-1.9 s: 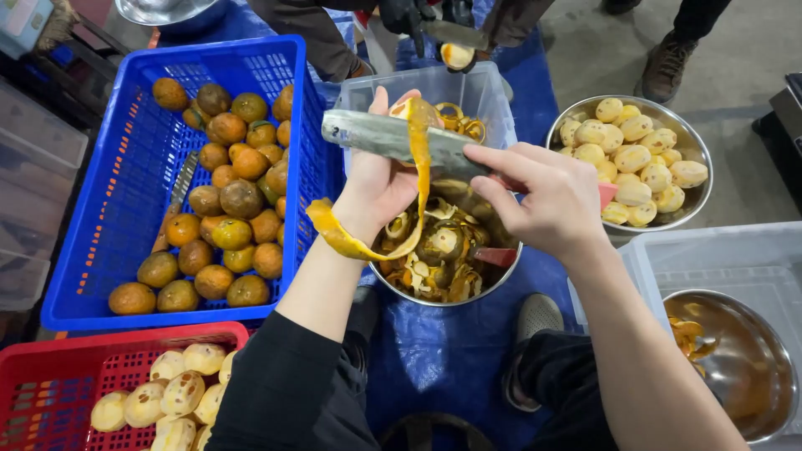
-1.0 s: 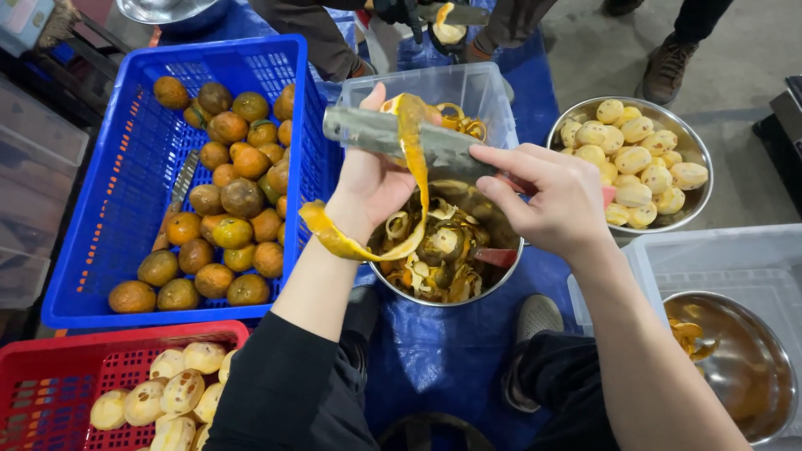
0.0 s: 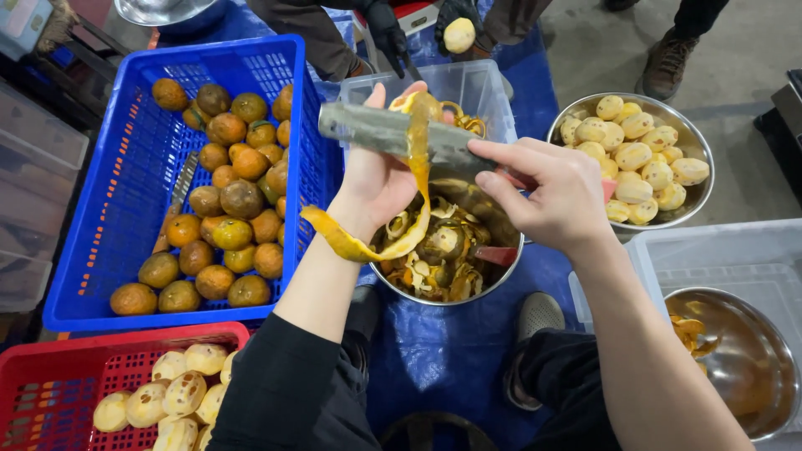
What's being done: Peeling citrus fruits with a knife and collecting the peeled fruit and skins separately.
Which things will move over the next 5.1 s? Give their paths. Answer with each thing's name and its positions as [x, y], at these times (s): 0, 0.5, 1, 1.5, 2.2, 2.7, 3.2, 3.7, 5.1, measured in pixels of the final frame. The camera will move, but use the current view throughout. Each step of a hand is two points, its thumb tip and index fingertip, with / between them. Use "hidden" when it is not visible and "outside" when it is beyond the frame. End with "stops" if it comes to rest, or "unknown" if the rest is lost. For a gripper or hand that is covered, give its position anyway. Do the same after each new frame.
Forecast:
orange citrus fruit: [414, 114] [412, 119] [401, 111] [411, 125] [412, 116] [396, 111] [408, 116] [395, 112] [410, 123]
left hand: [378, 87]/[422, 90] [388, 92]/[416, 81] [388, 95]/[403, 69] [381, 87]/[423, 93] [396, 94]/[414, 73] [374, 85]/[403, 80] [389, 90]/[414, 73] [373, 84]/[395, 91] [388, 92]/[416, 82]
right hand: [486, 171]/[474, 147] [478, 177]/[469, 154] [488, 176]/[477, 148] [486, 173]/[473, 157] [486, 174]/[474, 145] [505, 172]/[491, 150] [486, 173]/[473, 145] [497, 177]/[485, 153] [477, 171]/[467, 140]

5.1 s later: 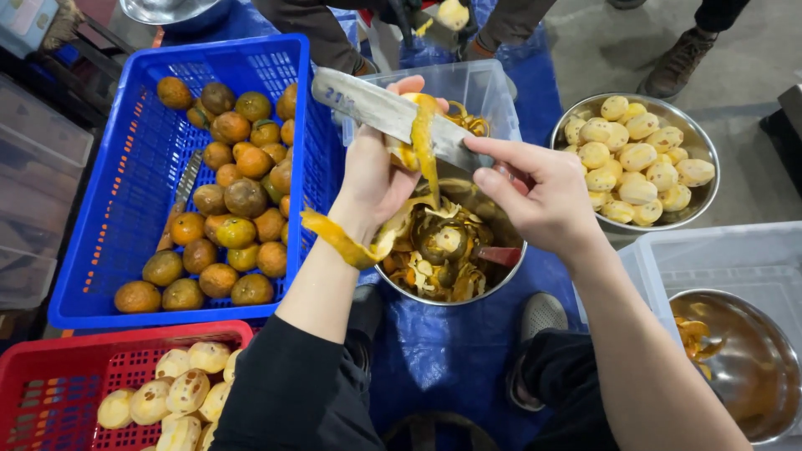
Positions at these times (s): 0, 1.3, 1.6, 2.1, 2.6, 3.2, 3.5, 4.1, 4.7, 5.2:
knife with red handle: [442, 137] [441, 160] [434, 140] [427, 129] [526, 64] [499, 95] [509, 188] [426, 173] [424, 159] [431, 152]
orange citrus fruit: [414, 125] [414, 128] [418, 130] [423, 149] [400, 167] [466, 242] [434, 168] [396, 140] [383, 124] [372, 123]
left hand: [392, 94]/[421, 84] [396, 87]/[434, 108] [390, 94]/[424, 94] [423, 116]/[444, 110] [404, 126]/[403, 159] [483, 180]/[510, 239] [407, 122]/[453, 138] [366, 117]/[397, 129] [353, 97]/[384, 108] [335, 91]/[371, 95]
right hand: [481, 173]/[471, 142] [481, 175]/[469, 161] [473, 179]/[463, 149] [474, 170]/[453, 120] [541, 125]/[530, 84] [528, 149]/[504, 116] [528, 202]/[515, 182] [460, 211]/[452, 178] [456, 198]/[450, 167] [462, 191]/[453, 157]

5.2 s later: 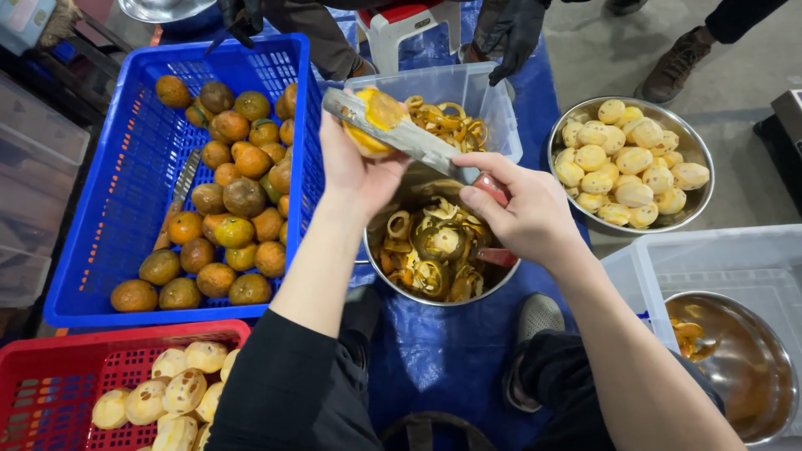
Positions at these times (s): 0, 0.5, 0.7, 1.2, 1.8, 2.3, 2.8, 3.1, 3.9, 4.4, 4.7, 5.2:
knife with red handle: [434, 152] [439, 144] [428, 124] [467, 113] [419, 173] [404, 163] [423, 159] [432, 151] [432, 151] [434, 144] [442, 144] [442, 148]
orange citrus fruit: [375, 121] [407, 144] [429, 156] [406, 141] [387, 134] [403, 135] [390, 128] [389, 124] [374, 119] [399, 132] [386, 110] [386, 123]
left hand: [339, 90]/[374, 94] [378, 93]/[421, 100] [417, 112]/[444, 127] [381, 111]/[422, 124] [361, 115]/[393, 119] [359, 112]/[388, 112] [364, 103]/[391, 107] [349, 88]/[388, 96] [337, 93]/[364, 103] [380, 89]/[406, 104] [349, 84]/[388, 98] [366, 83]/[396, 105]
right hand: [464, 190]/[456, 157] [466, 184]/[460, 140] [468, 175]/[454, 136] [500, 157]/[485, 141] [452, 208]/[438, 179] [439, 199]/[428, 168] [463, 197]/[449, 166] [468, 190]/[454, 162] [468, 187]/[454, 158] [473, 185]/[458, 152] [479, 187]/[467, 153] [485, 186]/[471, 156]

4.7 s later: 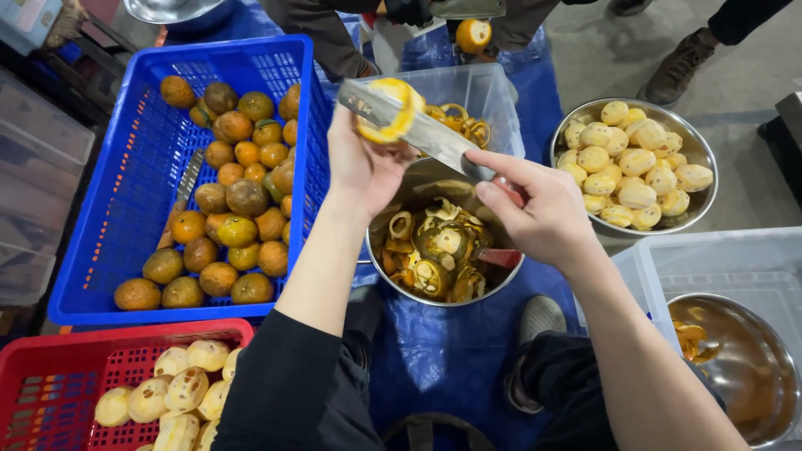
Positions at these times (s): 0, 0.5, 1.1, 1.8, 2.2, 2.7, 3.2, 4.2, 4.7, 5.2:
knife with red handle: [445, 144] [445, 148] [448, 140] [449, 138] [448, 144] [482, 112] [469, 134] [430, 127] [440, 133] [443, 139]
orange citrus fruit: [388, 110] [389, 123] [376, 98] [413, 122] [409, 132] [406, 130] [408, 119] [434, 121] [422, 119] [391, 109]
left hand: [352, 84]/[391, 98] [369, 83]/[399, 105] [343, 80]/[386, 92] [370, 83]/[426, 103] [374, 82]/[431, 116] [384, 92]/[430, 120] [379, 91]/[417, 107] [397, 106]/[433, 111] [384, 98]/[422, 100] [355, 92]/[396, 83]
right hand: [481, 187]/[470, 154] [488, 187]/[474, 157] [484, 186]/[475, 152] [485, 178]/[473, 147] [491, 182]/[476, 153] [515, 164]/[503, 111] [504, 169]/[487, 143] [462, 169]/[451, 134] [475, 175]/[462, 143] [483, 183]/[469, 152]

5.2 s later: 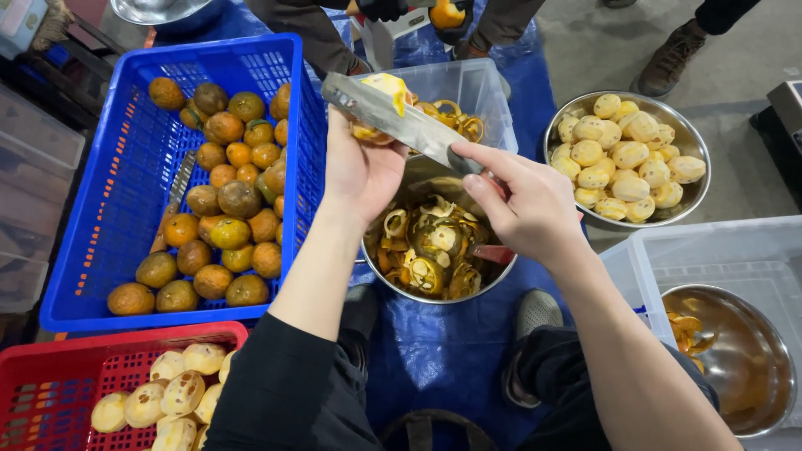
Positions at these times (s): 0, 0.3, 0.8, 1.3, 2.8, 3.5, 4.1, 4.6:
knife with red handle: [431, 137] [435, 125] [431, 144] [416, 137] [437, 132] [434, 133] [459, 97] [457, 130]
orange citrus fruit: [380, 108] [413, 126] [399, 106] [424, 114] [394, 113] [397, 112] [403, 126] [394, 130]
left hand: [342, 91]/[383, 81] [393, 108]/[417, 102] [376, 95]/[405, 94] [394, 108]/[426, 101] [372, 97]/[402, 86] [362, 91]/[405, 86] [377, 103]/[410, 115] [373, 109]/[402, 116]
right hand: [472, 181]/[458, 150] [472, 165]/[457, 134] [470, 184]/[455, 152] [449, 173]/[441, 144] [478, 177]/[463, 145] [472, 177]/[461, 145] [502, 158]/[483, 123] [491, 164]/[474, 145]

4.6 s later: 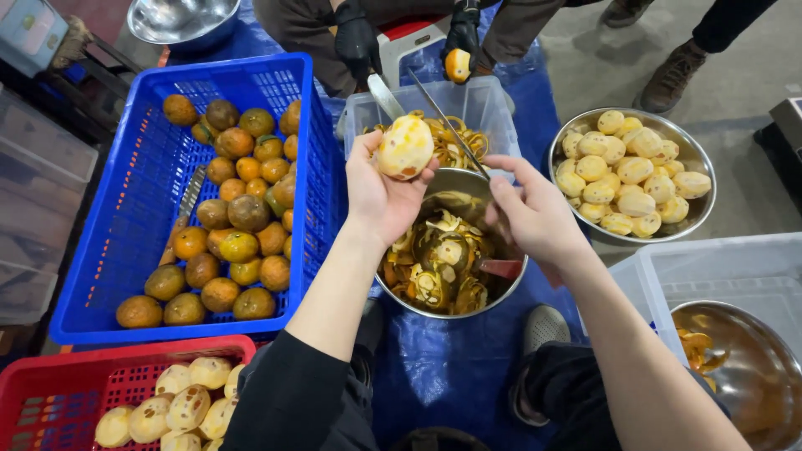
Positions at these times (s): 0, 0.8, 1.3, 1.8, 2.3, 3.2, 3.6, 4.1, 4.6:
knife with red handle: [466, 148] [438, 166] [447, 157] [451, 149] [454, 162] [454, 153] stops
orange citrus fruit: [403, 148] [427, 143] [416, 146] [413, 136] [406, 130] [422, 126] [406, 132] [407, 125] [396, 133]
left hand: [384, 128]/[412, 134] [389, 128]/[425, 126] [384, 112]/[425, 119] [395, 107]/[421, 108] [384, 106]/[411, 108] [394, 116]/[422, 107] [382, 116]/[411, 104] [383, 118]/[411, 110] [380, 120]/[390, 124]
right hand: [500, 181]/[483, 163] [471, 196]/[463, 165] [486, 192]/[472, 161] [490, 192]/[480, 159] [493, 201]/[484, 169] [481, 195]/[482, 159] [491, 191]/[484, 163] [483, 197]/[481, 162] [497, 190]/[488, 163]

